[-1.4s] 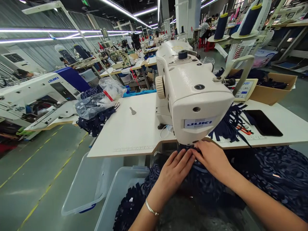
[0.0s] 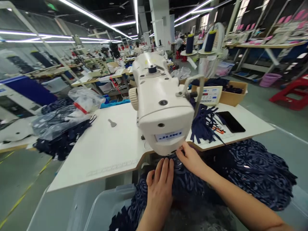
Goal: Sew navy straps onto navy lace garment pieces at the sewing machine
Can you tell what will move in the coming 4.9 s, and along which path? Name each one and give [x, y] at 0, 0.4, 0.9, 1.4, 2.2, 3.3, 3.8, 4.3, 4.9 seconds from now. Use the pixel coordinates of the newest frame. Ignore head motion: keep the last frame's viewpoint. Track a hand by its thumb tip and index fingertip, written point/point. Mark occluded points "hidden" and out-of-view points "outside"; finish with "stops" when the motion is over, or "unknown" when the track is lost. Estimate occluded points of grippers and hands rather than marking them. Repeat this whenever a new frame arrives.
navy lace garment piece: [185, 180] [188, 178] [189, 180] [192, 183] [189, 182] [182, 183] [183, 182] [183, 181] [184, 180]
navy strap with metal slider: hidden hidden hidden [212, 111] [213, 116] [187, 150] [188, 149] [184, 152] [182, 153]
left hand: [166, 179]/[173, 161] [164, 177]/[173, 160] [161, 178]/[173, 162] [184, 198]/[179, 166] [178, 172]/[177, 164] [169, 174]/[174, 166] [177, 176]/[181, 167] [177, 179]/[182, 168] [177, 178]/[181, 168]
right hand: [177, 149]/[178, 149] [191, 139]/[192, 144] [213, 113]/[215, 112] [213, 113]/[215, 111] [211, 114]/[214, 117] [185, 145]/[183, 152] [197, 133]/[193, 138] [177, 154]/[179, 154] [177, 154]/[178, 155]

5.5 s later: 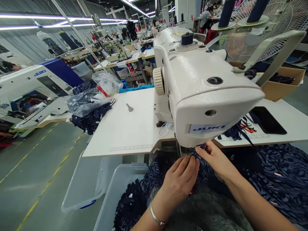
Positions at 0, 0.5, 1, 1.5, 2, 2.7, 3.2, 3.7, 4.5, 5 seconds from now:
navy lace garment piece: [203, 173] [204, 173] [204, 174] [206, 173] [209, 174] [209, 174] [208, 175] [208, 176] [208, 173] [192, 171]
left hand: [194, 173]/[200, 162] [194, 172]/[200, 161] [195, 171]/[201, 161] [197, 167]/[197, 154] [201, 163]/[197, 152] [201, 161]/[196, 150] [201, 163]/[194, 151] [200, 163]/[197, 152] [202, 162]/[196, 150] [176, 162]/[178, 159]
right hand: [195, 146]/[197, 148] [195, 146]/[197, 149] [195, 147]/[196, 148] [195, 139]/[193, 141] [195, 138]/[187, 138] [194, 139]/[187, 137] [193, 138]/[186, 134] [194, 137]/[188, 137] [193, 136]/[186, 133] [191, 138]/[183, 134]

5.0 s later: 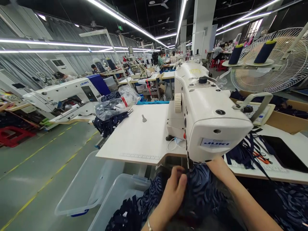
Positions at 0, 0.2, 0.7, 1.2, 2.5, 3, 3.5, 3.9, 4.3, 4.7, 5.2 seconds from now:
navy lace garment piece: [200, 189] [194, 193] [184, 198] [197, 205] [211, 214] [217, 210] [215, 209] [215, 211] [214, 210] [208, 203] [209, 199]
navy strap with metal slider: hidden hidden [232, 169] hidden [210, 191] [220, 190] [222, 187] [232, 202] [225, 189] [209, 173] [206, 168]
left hand: [184, 175]/[185, 174] [169, 184]/[162, 194] [142, 174]/[137, 173] [176, 178]/[178, 184] [209, 207]/[214, 207] [204, 196]/[201, 197] [209, 197]/[207, 199] [207, 200]/[214, 202] [210, 199]/[212, 201] [200, 188]/[198, 184] [202, 194]/[208, 184]
right hand: [200, 155]/[192, 150] [201, 155]/[196, 150] [256, 152]/[254, 158] unknown

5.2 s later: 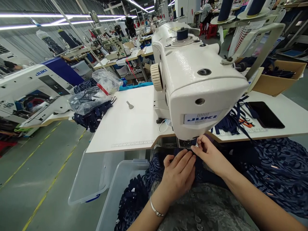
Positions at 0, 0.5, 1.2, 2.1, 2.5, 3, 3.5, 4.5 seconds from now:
navy lace garment piece: [198, 170] [200, 169] [201, 169] [200, 177] [199, 176] [200, 172] [201, 167] [200, 169]
navy strap with metal slider: [195, 144] [196, 143] [197, 142] [212, 163] [208, 160] [197, 145] [194, 144] hidden
left hand: [192, 167]/[197, 158] [191, 165]/[198, 157] [191, 164]/[198, 158] [196, 168]/[195, 175] [193, 165]/[192, 173] [192, 167]/[195, 158] [191, 164]/[197, 155] [193, 157]/[195, 147]
right hand: [192, 145]/[195, 144] [195, 140]/[197, 143] [195, 148]/[202, 153] [204, 163]/[200, 171] [199, 162]/[198, 165] [194, 148]/[193, 150] [194, 137]/[197, 141] [192, 130]/[186, 128]

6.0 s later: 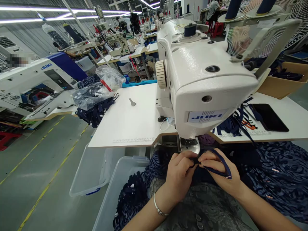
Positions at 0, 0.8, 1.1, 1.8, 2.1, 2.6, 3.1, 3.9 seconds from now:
navy lace garment piece: [200, 176] [206, 176] [205, 177] [204, 179] [202, 174] [200, 169] stops
navy strap with metal slider: [223, 166] [200, 148] [203, 153] [216, 165] [201, 146] [197, 142] hidden hidden
left hand: [195, 161]/[196, 169] [200, 166]/[194, 160] [197, 166]/[194, 162] [197, 169]/[200, 168] [193, 161]/[190, 154] [191, 163]/[197, 156] [194, 156]/[195, 147] [196, 155]/[194, 143]
right hand: [203, 166]/[199, 166] [199, 150]/[203, 159] [199, 163]/[199, 162] [205, 166]/[205, 172] [197, 154]/[198, 157] [193, 144]/[195, 141] [194, 132]/[189, 129] [192, 129]/[185, 125]

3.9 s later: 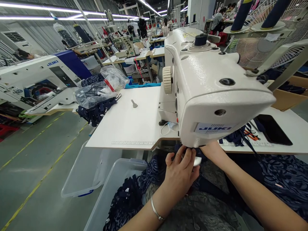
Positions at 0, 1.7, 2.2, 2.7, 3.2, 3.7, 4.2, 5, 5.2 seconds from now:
navy lace garment piece: [202, 180] [197, 180] [207, 184] [203, 181] [205, 202] [200, 177] [200, 169] stops
left hand: [197, 164]/[196, 150] [163, 168]/[167, 166] [203, 183]/[197, 180] [198, 181]/[196, 172] [209, 197]/[203, 180] [191, 168]/[199, 163] [188, 163]/[197, 155] [190, 157]/[195, 149] [190, 157]/[195, 149]

